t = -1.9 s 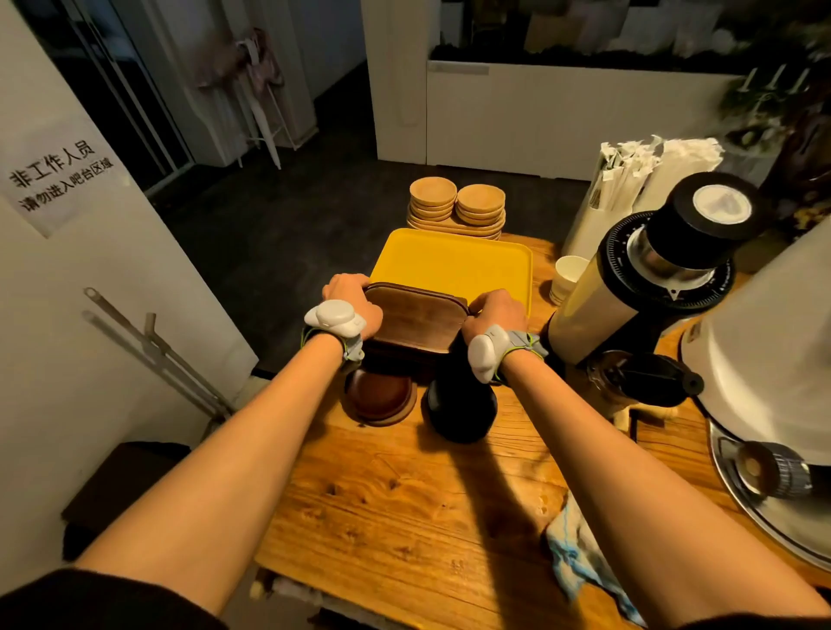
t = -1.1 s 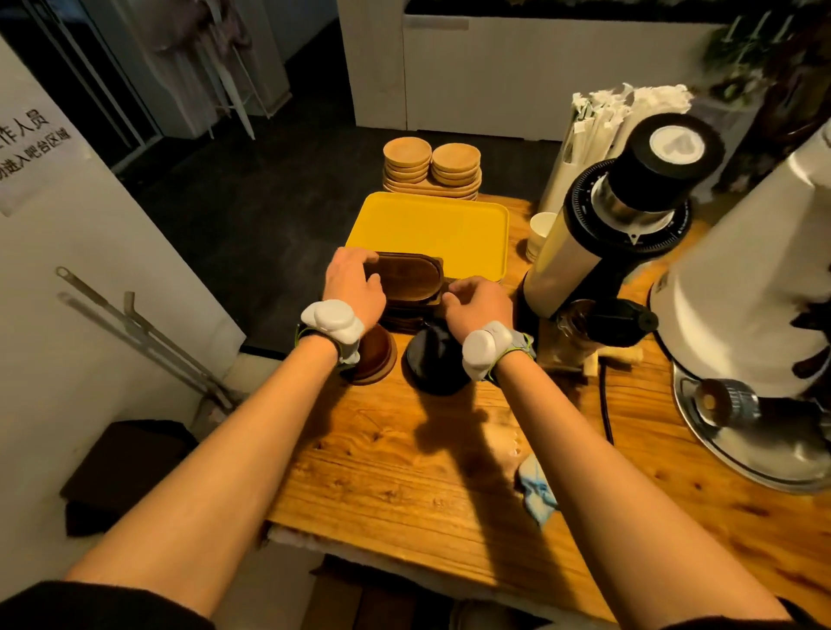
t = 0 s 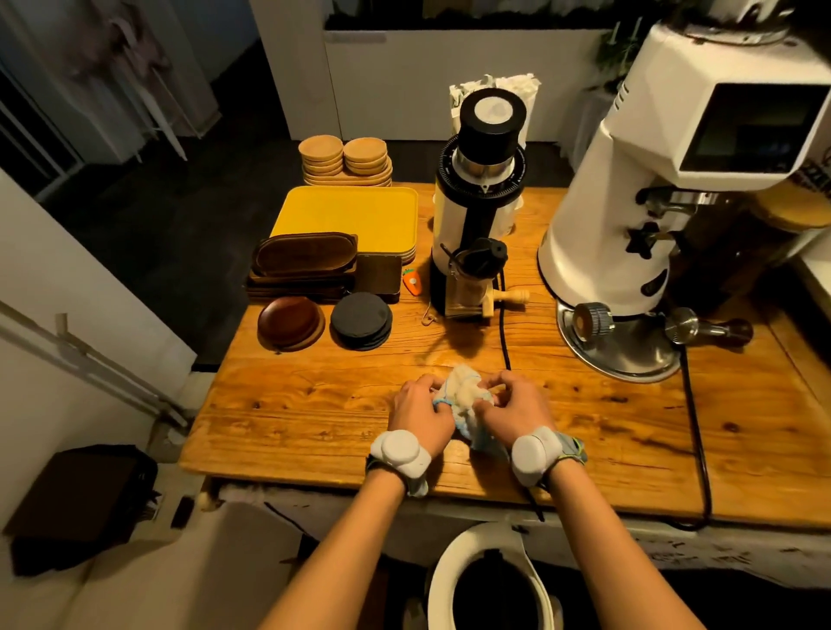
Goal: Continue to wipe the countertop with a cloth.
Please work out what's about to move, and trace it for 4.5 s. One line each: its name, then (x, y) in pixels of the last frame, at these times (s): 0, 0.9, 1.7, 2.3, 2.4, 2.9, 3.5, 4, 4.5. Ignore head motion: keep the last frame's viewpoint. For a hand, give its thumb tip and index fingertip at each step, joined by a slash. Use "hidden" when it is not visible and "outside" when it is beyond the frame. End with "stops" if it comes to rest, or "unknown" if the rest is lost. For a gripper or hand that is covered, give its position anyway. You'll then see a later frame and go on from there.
white cloth with blue trim: (465, 400) (425, 373) (399, 415) (364, 388) (361, 379) (343, 435) (320, 377) (299, 415) (250, 412)
left hand: (440, 403)/(446, 384) (406, 373)/(412, 351) (386, 423)/(398, 404) (346, 391)/(353, 371) (342, 381)/(349, 365) (329, 445)/(331, 421) (300, 381)/(307, 362) (282, 427)/(284, 410) (222, 424)/(231, 405)
right hand: (477, 403)/(481, 388) (420, 384)/(421, 342) (393, 443)/(389, 396) (352, 403)/(352, 362) (347, 395)/(350, 354) (336, 462)/(329, 412) (308, 390)/(311, 350) (287, 437)/(281, 395) (237, 429)/(234, 389)

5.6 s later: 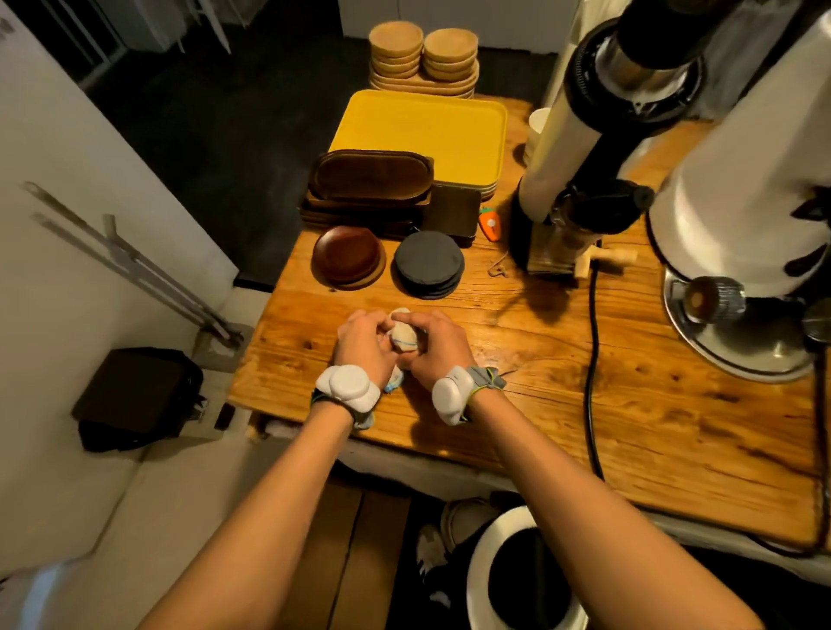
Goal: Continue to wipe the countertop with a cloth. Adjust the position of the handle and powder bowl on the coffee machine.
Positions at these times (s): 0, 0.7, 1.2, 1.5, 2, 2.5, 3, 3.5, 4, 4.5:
white cloth with blue trim: (403, 342) (516, 367) (606, 377) (614, 394) (612, 418) stops
round wood-topped coffee distributor: (713, 300) (713, 300) (713, 300) (713, 300) (699, 303) (689, 297) (687, 297) (692, 300) (713, 298) (705, 303)
left hand: (382, 340)/(390, 331) (536, 370)/(544, 362) (666, 389)/(669, 378) (674, 404)/(671, 391) (731, 338)/(708, 302) (737, 331)/(707, 274) (730, 324)/(712, 275) (729, 326)/(714, 275) (783, 316)/(754, 267) outside
right hand: (396, 357)/(393, 316) (546, 390)/(549, 352) (664, 408)/(661, 364) (705, 431)/(686, 376) (762, 317)/(765, 273) (740, 300)/(727, 274) (748, 305)/(741, 278) (742, 323)/(738, 298) (818, 310)/(817, 290) outside

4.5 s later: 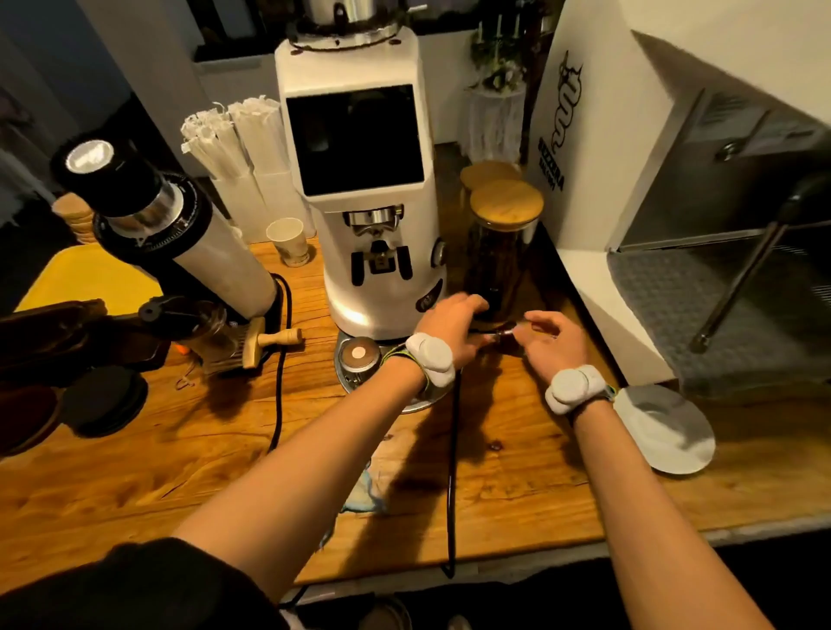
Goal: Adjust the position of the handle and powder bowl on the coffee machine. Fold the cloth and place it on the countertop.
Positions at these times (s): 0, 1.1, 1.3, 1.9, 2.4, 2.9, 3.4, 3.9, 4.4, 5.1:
white cloth with blue trim: (360, 494) (360, 494) (360, 494) (360, 494) (360, 494) (350, 466) (318, 441) (275, 418) (231, 413) (213, 418)
steel tamper with wooden handle: (496, 340) (445, 326) (435, 324) (426, 334) (436, 340) stops
left hand: (490, 336)/(484, 305) (450, 330)/(447, 323) (439, 333)/(437, 326) (426, 349)/(423, 329) (326, 406)/(326, 395) (292, 489)/(290, 462) (210, 426)/(222, 410) (130, 398)/(151, 391) (65, 407)/(87, 406) (50, 430)/(61, 406)
right hand: (514, 328)/(522, 315) (463, 303)/(464, 289) (442, 306)/(444, 292) (431, 318)/(432, 303) (388, 358)/(388, 351) (329, 487)/(350, 447) (317, 466)/(325, 455) (267, 460)/(293, 445) (222, 436)/(232, 417) (221, 407)/(205, 386)

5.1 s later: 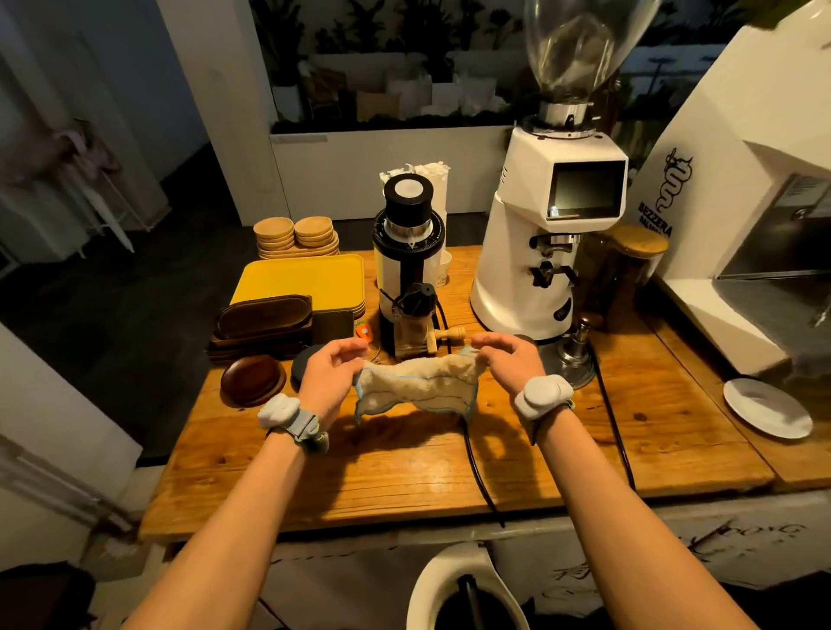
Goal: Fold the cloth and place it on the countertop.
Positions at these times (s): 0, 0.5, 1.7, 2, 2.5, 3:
white cloth with blue trim: (418, 384) (403, 382) (399, 387) (400, 386) (412, 406) (410, 409)
left hand: (360, 363)/(366, 348) (360, 362)/(359, 350) (358, 361)/(351, 376) (370, 347)/(359, 359) (378, 354)/(413, 385) (394, 407)/(380, 394)
right hand: (484, 354)/(472, 339) (450, 370)/(453, 343) (443, 366)/(442, 377) (427, 370)/(424, 378) (417, 381)/(414, 393) (430, 402)/(424, 400)

